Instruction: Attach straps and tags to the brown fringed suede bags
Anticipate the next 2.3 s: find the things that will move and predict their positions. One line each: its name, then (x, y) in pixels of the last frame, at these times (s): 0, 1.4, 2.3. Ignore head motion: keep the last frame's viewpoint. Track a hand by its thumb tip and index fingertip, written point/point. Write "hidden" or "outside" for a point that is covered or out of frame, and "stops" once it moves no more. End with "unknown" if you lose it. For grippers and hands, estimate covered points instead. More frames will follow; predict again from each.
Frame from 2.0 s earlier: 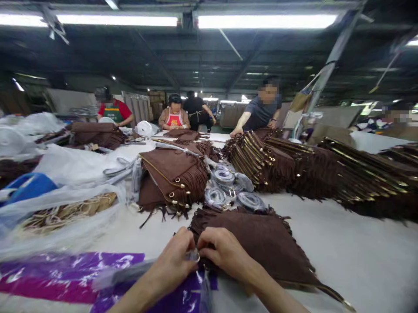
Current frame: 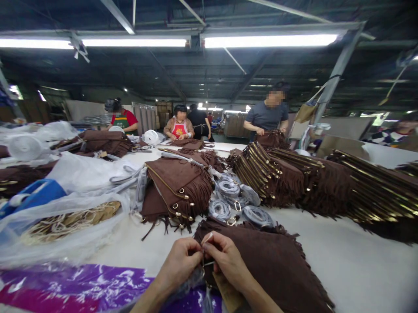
brown paper hang tag with string: (228, 291) (216, 283) (203, 265)
left hand: (202, 253)/(203, 262) (192, 242)/(191, 244) (198, 248)/(200, 251)
right hand: (202, 243)/(203, 249) (218, 299)/(202, 279) (201, 244)/(198, 241)

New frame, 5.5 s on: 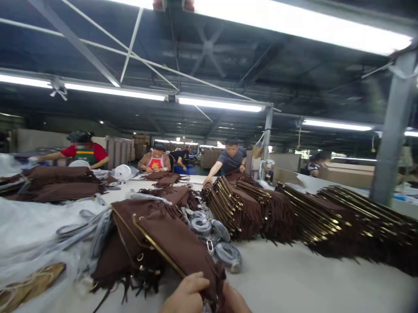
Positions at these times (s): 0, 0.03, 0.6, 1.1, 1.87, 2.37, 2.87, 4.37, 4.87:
brown fringed suede bag: (178, 243) (177, 246) (182, 263) (213, 306) (220, 295) (232, 309) (209, 293) stops
left hand: (198, 303)/outside outside outside outside/(149, 308) (196, 301)/(195, 309) outside (29, 295)/(48, 290) outside/(84, 309) unknown
right hand: (218, 280)/(204, 294) (218, 280)/(204, 294) (206, 294)/(203, 284) outside (244, 308)/outside outside unknown

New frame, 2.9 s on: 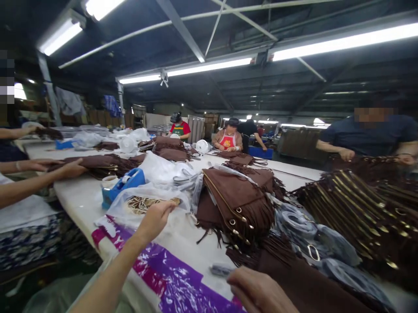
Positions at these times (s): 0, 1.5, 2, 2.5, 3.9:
brown fringed suede bag: (294, 283) (294, 283) (294, 283) (294, 283) (313, 298)
left hand: (173, 209)/(179, 211) (188, 236)/(196, 233) unknown

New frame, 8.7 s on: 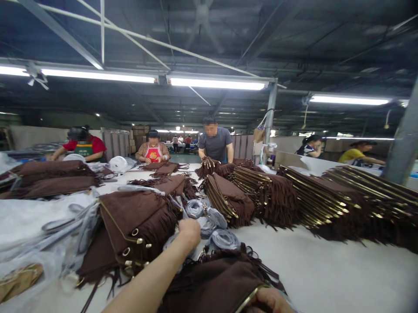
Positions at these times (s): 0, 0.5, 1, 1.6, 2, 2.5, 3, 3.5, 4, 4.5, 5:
brown fringed suede bag: hidden hidden (206, 291) (231, 301) (231, 301) (231, 301) (231, 301) (231, 301) (231, 301) (231, 301) (228, 286)
coiled strap in plastic wrap: (176, 243) (173, 242) (182, 247) (185, 259) (185, 264) (185, 265) (188, 260) (184, 262) (185, 262) (182, 261) (189, 259)
left hand: (203, 232)/(200, 230) (185, 199)/(185, 206) (195, 221)/(189, 232) (218, 270)/(234, 261) (214, 266)/(225, 271) (213, 267)/(226, 260) (234, 273)/(233, 284) (222, 282)/(219, 285) (227, 286)/(229, 288) (219, 268)/(223, 276) (223, 250)/(231, 256)

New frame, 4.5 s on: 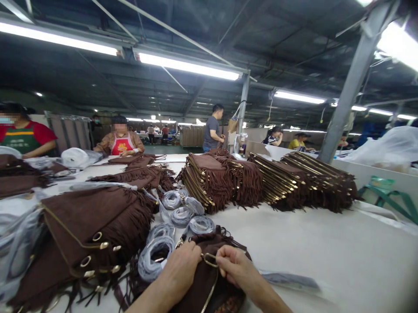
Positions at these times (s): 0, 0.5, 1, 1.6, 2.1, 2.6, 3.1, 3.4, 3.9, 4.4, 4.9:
brown fringed suede bag: (208, 280) (204, 274) (207, 278) (201, 287) (201, 289) (206, 288) (207, 293) (204, 293) (204, 296) (204, 302) (190, 309)
coiled strap in plastic wrap: (157, 258) (165, 255) (168, 258) (172, 259) (169, 261) (172, 262) (172, 263) (173, 263) (173, 267) stops
left hand: (196, 256)/(200, 263) (200, 239)/(207, 243) (207, 248)/(217, 244) (208, 243)/(206, 252) (210, 239)/(209, 251) (219, 256)/(216, 256) (219, 255)/(218, 262) (217, 256)/(217, 261) (221, 256)/(216, 261) (216, 260)/(210, 255) outside
right hand: (213, 256)/(218, 261) (210, 244)/(211, 254) (210, 244)/(212, 255) (214, 246)/(219, 254) (228, 263)/(220, 243) (225, 251)/(223, 254) (222, 248)/(223, 258) (219, 251)/(220, 260) (218, 254)/(219, 266) (217, 258)/(217, 270) (173, 264)/(171, 244)

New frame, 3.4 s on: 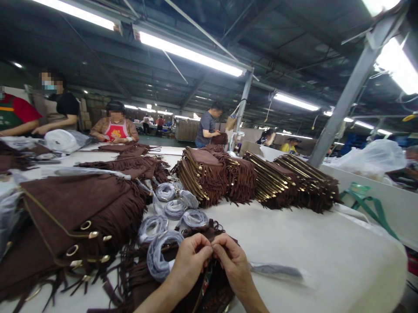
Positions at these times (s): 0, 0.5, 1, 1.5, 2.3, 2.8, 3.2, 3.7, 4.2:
brown fringed suede bag: (199, 285) (199, 287) (198, 293) (183, 298) outside (178, 280) (173, 277) (173, 299) (176, 288)
coiled strap in plastic wrap: (166, 255) (166, 258) (166, 258) (167, 258) (207, 281) hidden hidden hidden hidden
left hand: (211, 249)/(210, 254) (216, 249)/(209, 254) (210, 253)/(203, 248) outside/(193, 304) (185, 250)/(184, 264) outside outside/(213, 291) outside outside
right hand: (213, 244)/(213, 252) (212, 247)/(212, 259) (210, 250)/(210, 262) (165, 256)/(164, 235) (216, 311)/(212, 305) unknown

